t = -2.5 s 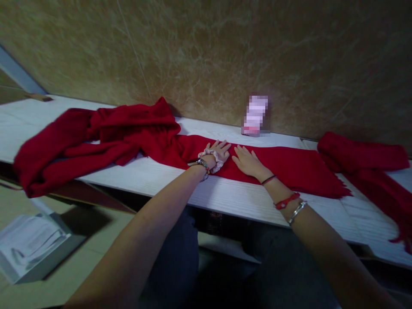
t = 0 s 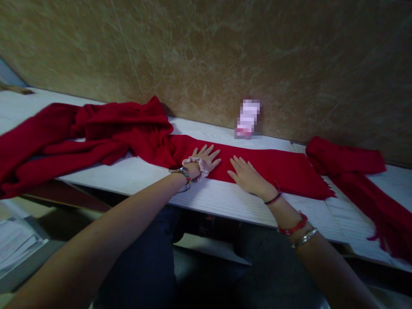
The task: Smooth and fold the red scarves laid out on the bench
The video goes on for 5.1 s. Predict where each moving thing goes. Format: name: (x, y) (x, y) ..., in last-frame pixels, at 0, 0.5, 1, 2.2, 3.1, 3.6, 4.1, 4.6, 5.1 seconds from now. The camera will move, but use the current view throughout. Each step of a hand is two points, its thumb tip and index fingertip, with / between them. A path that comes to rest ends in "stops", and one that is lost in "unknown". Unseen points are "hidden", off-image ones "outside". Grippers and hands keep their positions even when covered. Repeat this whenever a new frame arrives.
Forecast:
left hand: (218, 160)/(218, 151) (219, 161)/(219, 152) (218, 164)/(218, 154) (244, 166)/(241, 154) (223, 164)/(221, 154) (214, 158)/(211, 149) stops
right hand: (228, 172)/(230, 160) (247, 165)/(250, 154) (272, 163)/(275, 154) (269, 178)/(262, 162) (266, 175)/(256, 164) (237, 164)/(233, 151) (228, 157)/(228, 147) (227, 160)/(227, 149) (226, 173)/(226, 159)

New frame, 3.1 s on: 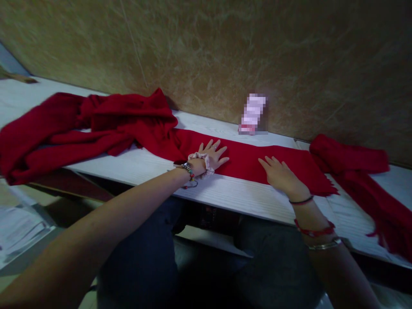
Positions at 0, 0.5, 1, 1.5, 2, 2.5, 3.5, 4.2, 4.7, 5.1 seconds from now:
red fringed scarf: (232, 159) (226, 157) (224, 156) (225, 156) (226, 157) (227, 158) (226, 154) stops
left hand: (226, 158)/(225, 148) (217, 152)/(214, 143) (215, 152)/(213, 142) (216, 153)/(214, 143) (216, 155)/(215, 145) (218, 160)/(217, 148) (216, 158)/(216, 149) (216, 157)/(215, 149) unknown
right hand: (269, 170)/(258, 160) (240, 159)/(236, 146) (231, 152)/(231, 142) (230, 155)/(231, 144) (229, 167)/(229, 154) (233, 173)/(231, 158) (229, 168)/(228, 157) (231, 161)/(229, 149) (230, 163)/(229, 150) (230, 160)/(228, 147)

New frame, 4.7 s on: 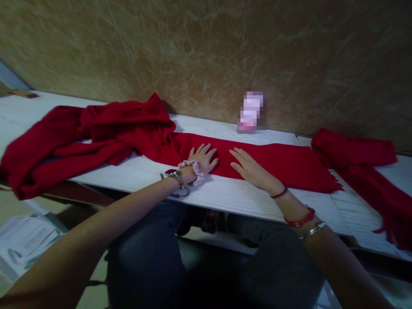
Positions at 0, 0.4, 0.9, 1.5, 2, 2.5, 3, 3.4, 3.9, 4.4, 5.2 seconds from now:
red fringed scarf: (224, 156) (224, 156) (224, 156) (225, 156) (224, 156) (221, 156) (226, 157) (228, 158) (228, 158) (231, 157) (232, 159)
right hand: (231, 164)/(229, 152) (230, 162)/(227, 149) (231, 160)/(228, 147) (233, 166)/(232, 153) (232, 166)/(231, 154) (226, 162)/(225, 150) (233, 150)/(235, 139) (255, 154)/(254, 146) (247, 149)/(247, 137) (279, 154)/(276, 147) (268, 166)/(264, 156)

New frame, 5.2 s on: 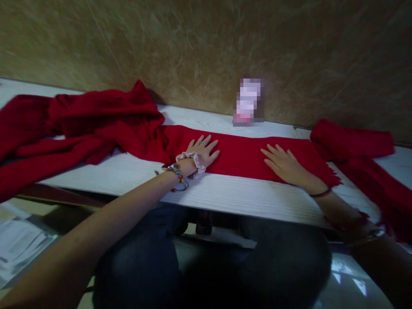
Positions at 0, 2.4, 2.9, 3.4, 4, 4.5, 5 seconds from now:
red fringed scarf: (228, 154) (224, 147) (248, 134) (248, 144) (219, 140) (198, 137) (197, 140)
left hand: (217, 151)/(216, 141) (219, 127)/(222, 123) (283, 92)/(287, 89) (297, 149)/(299, 135) (233, 153)/(238, 142) (227, 163)/(229, 150) (215, 164)/(227, 153)
right hand: (266, 161)/(261, 151) (223, 164)/(222, 172) (328, 147)/(316, 146) (330, 178)/(322, 173) (269, 163)/(260, 154) (251, 151)/(243, 149) (255, 157)/(246, 157)

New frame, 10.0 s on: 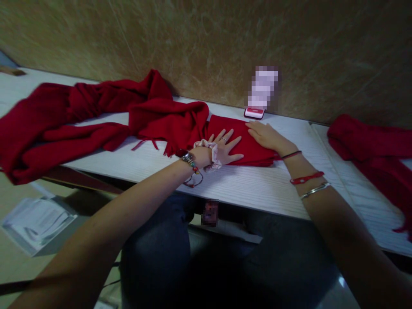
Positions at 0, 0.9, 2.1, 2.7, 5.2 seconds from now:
red fringed scarf: (209, 131) (210, 131) (212, 132) (222, 134) (234, 134)
right hand: (248, 131)/(243, 125) (260, 135)/(256, 121) unknown

